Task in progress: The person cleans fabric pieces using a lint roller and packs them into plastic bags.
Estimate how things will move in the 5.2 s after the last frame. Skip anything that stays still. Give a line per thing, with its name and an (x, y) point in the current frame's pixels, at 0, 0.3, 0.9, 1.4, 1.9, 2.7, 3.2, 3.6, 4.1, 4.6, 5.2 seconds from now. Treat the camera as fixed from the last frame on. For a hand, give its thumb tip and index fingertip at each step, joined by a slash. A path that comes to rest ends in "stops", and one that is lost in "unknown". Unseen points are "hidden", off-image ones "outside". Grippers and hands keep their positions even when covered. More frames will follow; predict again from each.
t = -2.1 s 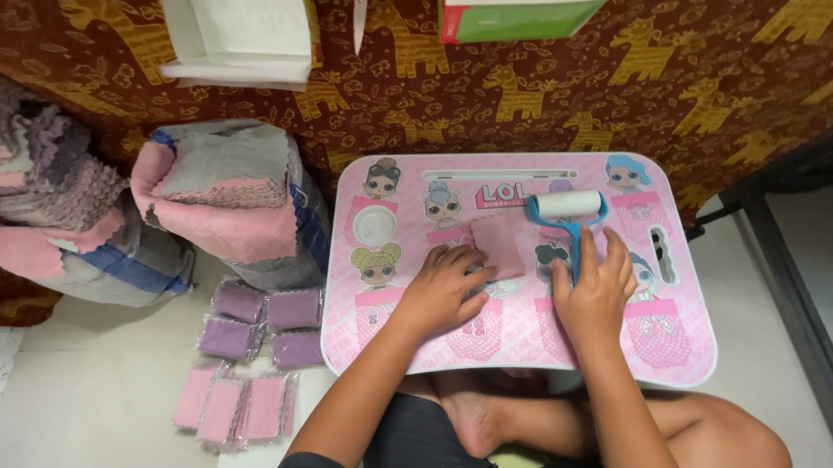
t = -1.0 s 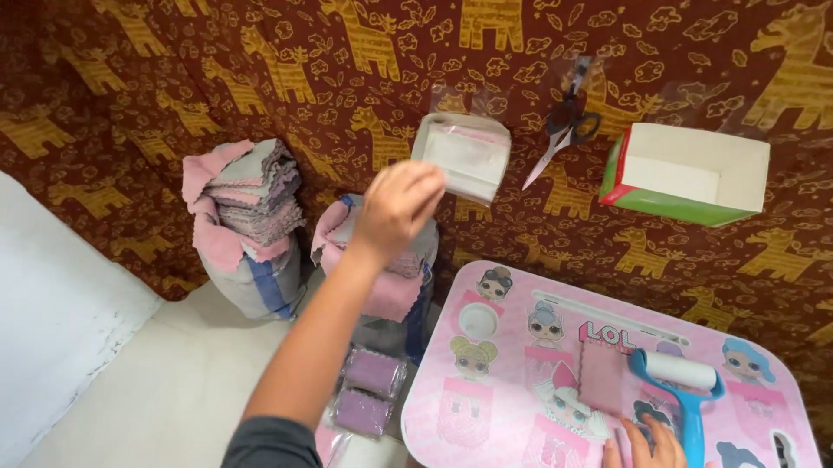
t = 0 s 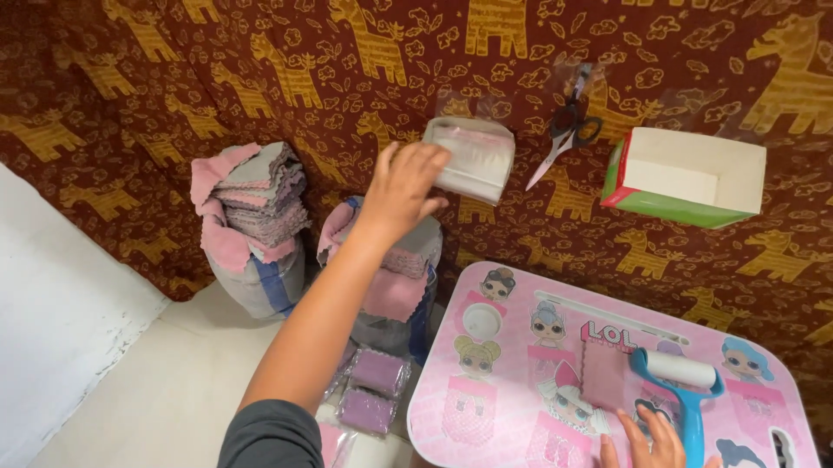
clear plastic bag: hidden hidden hidden hidden (479, 193) (505, 220) (530, 432) (532, 427) (539, 429) (533, 446) (533, 442)
left hand: (442, 203)/(446, 152) (446, 202)/(427, 147) (448, 174)/(424, 136) (450, 187)/(455, 182) (465, 190)/(452, 192) (490, 203)/(505, 200) (503, 450)/(517, 438) (537, 409)/(546, 401) (531, 408)/(543, 393) (535, 410)/(545, 404) (522, 410)/(523, 408)
right hand: (606, 439)/(622, 415) (583, 410)/(599, 384) (581, 419)/(594, 390) (598, 450)/(614, 424) (595, 456)/(609, 429) (604, 467)/(619, 444) outside/(554, 448) (540, 460)/(542, 439) (537, 466)/(541, 444) (553, 450)/(562, 429) (559, 450)/(571, 420)

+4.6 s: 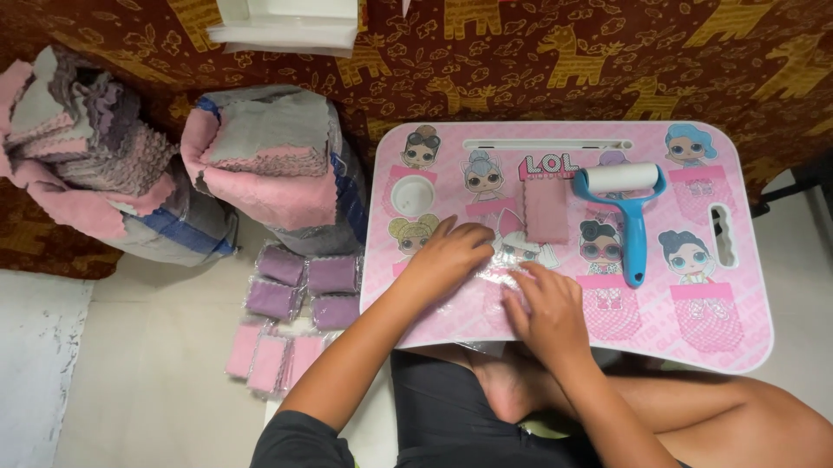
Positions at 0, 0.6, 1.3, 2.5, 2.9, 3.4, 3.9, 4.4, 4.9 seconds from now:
folded pink cloth: (545, 211) (545, 211) (545, 211) (538, 211) (598, 227) (542, 238) (529, 253) (530, 258) (529, 262)
clear plastic bag: (487, 296) (485, 294) (477, 250) (475, 236) (496, 241) (490, 238) (488, 254) (480, 259) (486, 251)
left hand: (482, 264)/(490, 255) (468, 270)/(468, 268) (500, 304)/(501, 282) (489, 286)/(495, 278) (496, 275)/(499, 271) (512, 274)/(505, 275) (496, 236)/(500, 203) (502, 227)/(508, 221) (501, 225)/(511, 210)
right hand: (506, 293)/(511, 272) (510, 291)/(516, 261) (511, 312)/(509, 278) (535, 234)/(563, 219) (603, 221)/(647, 190) (540, 240)/(561, 201) (528, 250)/(546, 209) (534, 243)/(547, 226) (536, 246)/(554, 221)

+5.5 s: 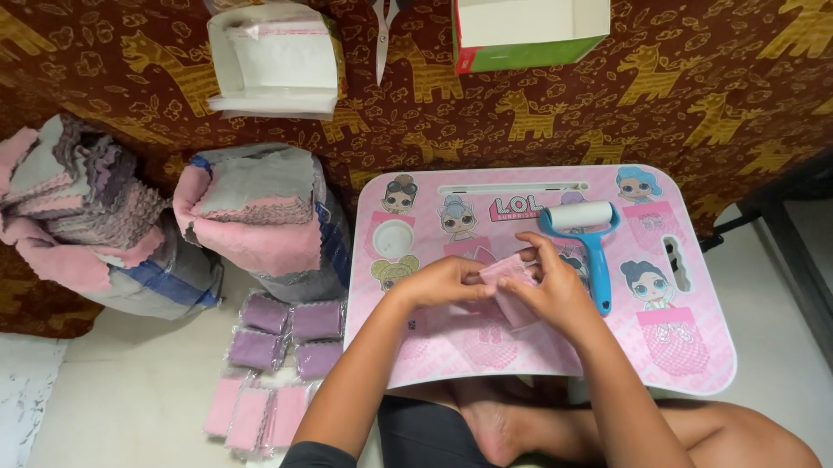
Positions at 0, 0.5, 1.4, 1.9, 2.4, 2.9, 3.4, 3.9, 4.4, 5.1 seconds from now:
folded pink cloth: (513, 289) (516, 290) (512, 300) (514, 274) (511, 293) (507, 301) (496, 306) (496, 309) (499, 309) (503, 306)
clear plastic bag: (488, 299) (500, 300) (511, 295) (516, 270) (513, 284) (508, 292) (497, 295) (497, 299) (500, 304) (505, 305)
left hand: (490, 298)/(498, 288) (506, 289)/(507, 290) (505, 268)/(517, 262) (499, 265)/(504, 256) (486, 264)/(493, 258) (481, 287)/(480, 268) (466, 283)/(465, 271) (463, 293)/(468, 275) (457, 300)/(478, 289) (484, 331)/(489, 302)
right hand: (503, 287)/(519, 236) (510, 272)/(500, 226) (544, 268)/(582, 215) (550, 265)/(547, 254) (541, 272)/(542, 253) (531, 273)/(529, 256) (530, 284)/(527, 270) (531, 290)/(526, 274) (532, 292)/(526, 284) (548, 293)/(525, 292)

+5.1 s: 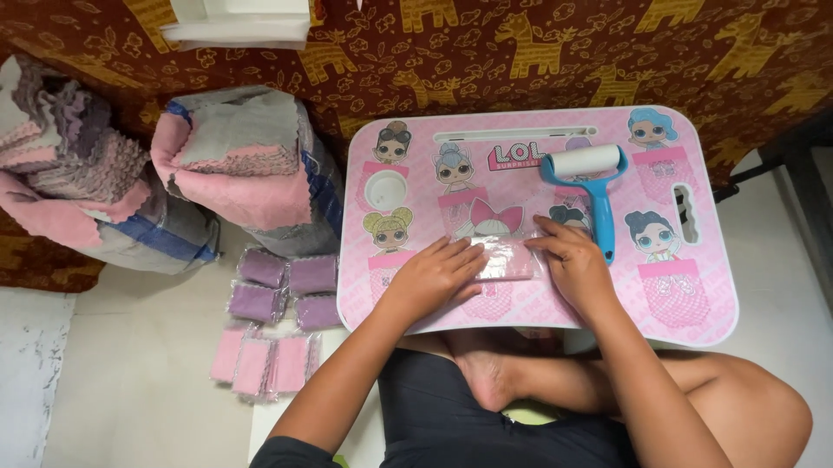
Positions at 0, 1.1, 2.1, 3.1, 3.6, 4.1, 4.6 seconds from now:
folded pink cloth: (501, 260) (497, 258) (331, 276) (290, 366) stops
clear plastic bag: (504, 259) (497, 257) (332, 275) (294, 366) (294, 362) (292, 357) (291, 364)
left hand: (481, 286)/(486, 256) (466, 261)/(475, 251) (334, 276)/(339, 266) (287, 370)/(283, 364) (287, 367)/(279, 359) (303, 363)/(290, 355) (294, 360)/(282, 350)
right hand: (549, 246)/(524, 245) (525, 237)/(524, 205) (527, 255)/(524, 228) (542, 230)/(537, 207) (538, 230)/(535, 209) (532, 235)/(527, 214) (520, 243)/(516, 219)

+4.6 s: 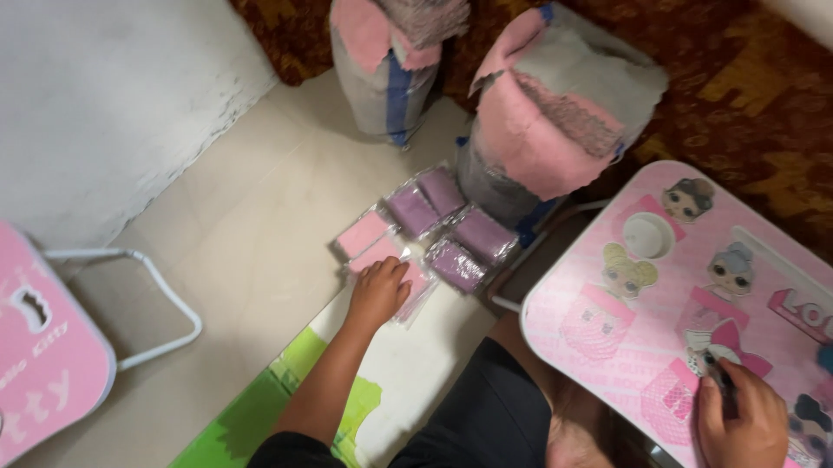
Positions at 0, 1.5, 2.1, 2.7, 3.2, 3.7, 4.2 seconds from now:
grey and pink cloth: (596, 75) (565, 80) (608, 30) (724, 306) outside (757, 369) (752, 370)
left hand: (406, 282)/(403, 266) (607, 135)/(604, 130) (607, 19)/(614, 11) (753, 269)/(756, 275) (813, 288)/outside (653, 386)/(659, 381) (648, 389)/(652, 380)
right hand: (705, 385)/(726, 365) (679, 383)/(694, 368) (670, 381)/(683, 366) (713, 356)/outside outside (769, 457)/(749, 436) (824, 452)/outside

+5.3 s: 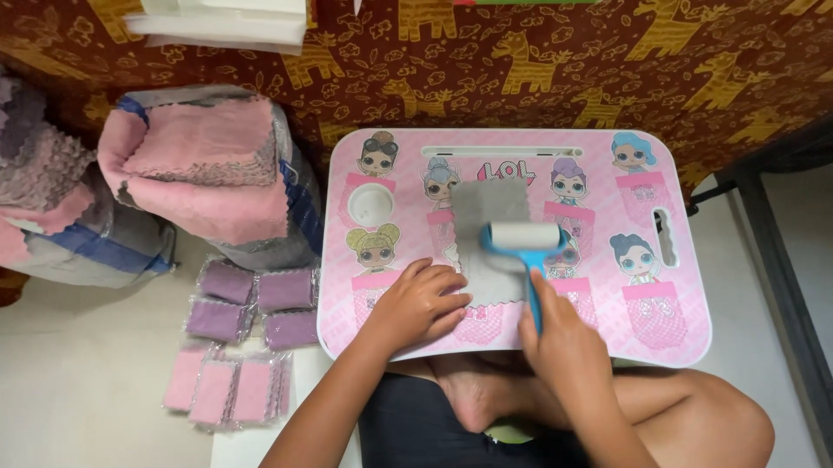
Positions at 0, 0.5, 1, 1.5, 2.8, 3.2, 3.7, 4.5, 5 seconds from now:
blue lint roller: (526, 250) (521, 183) (536, 287) (520, 237) (501, 281) (479, 191) (488, 237) (503, 309) (525, 264)
left hand: (461, 313)/(464, 300) (465, 311)/(467, 300) (461, 311)/(464, 298) (459, 314)/(464, 300) (468, 313)/(460, 307) (466, 314)/(463, 304) (462, 315)/(464, 302) (444, 290)/(445, 271) (447, 295)/(456, 275)
right hand: (526, 316)/(540, 273) (528, 234)/(531, 202) (561, 363)/(567, 311) (541, 299)/(544, 256) (524, 352)/(520, 309) (494, 241)/(492, 206) (503, 298)/(507, 252) (526, 388)/(525, 327) (548, 331)/(551, 280)

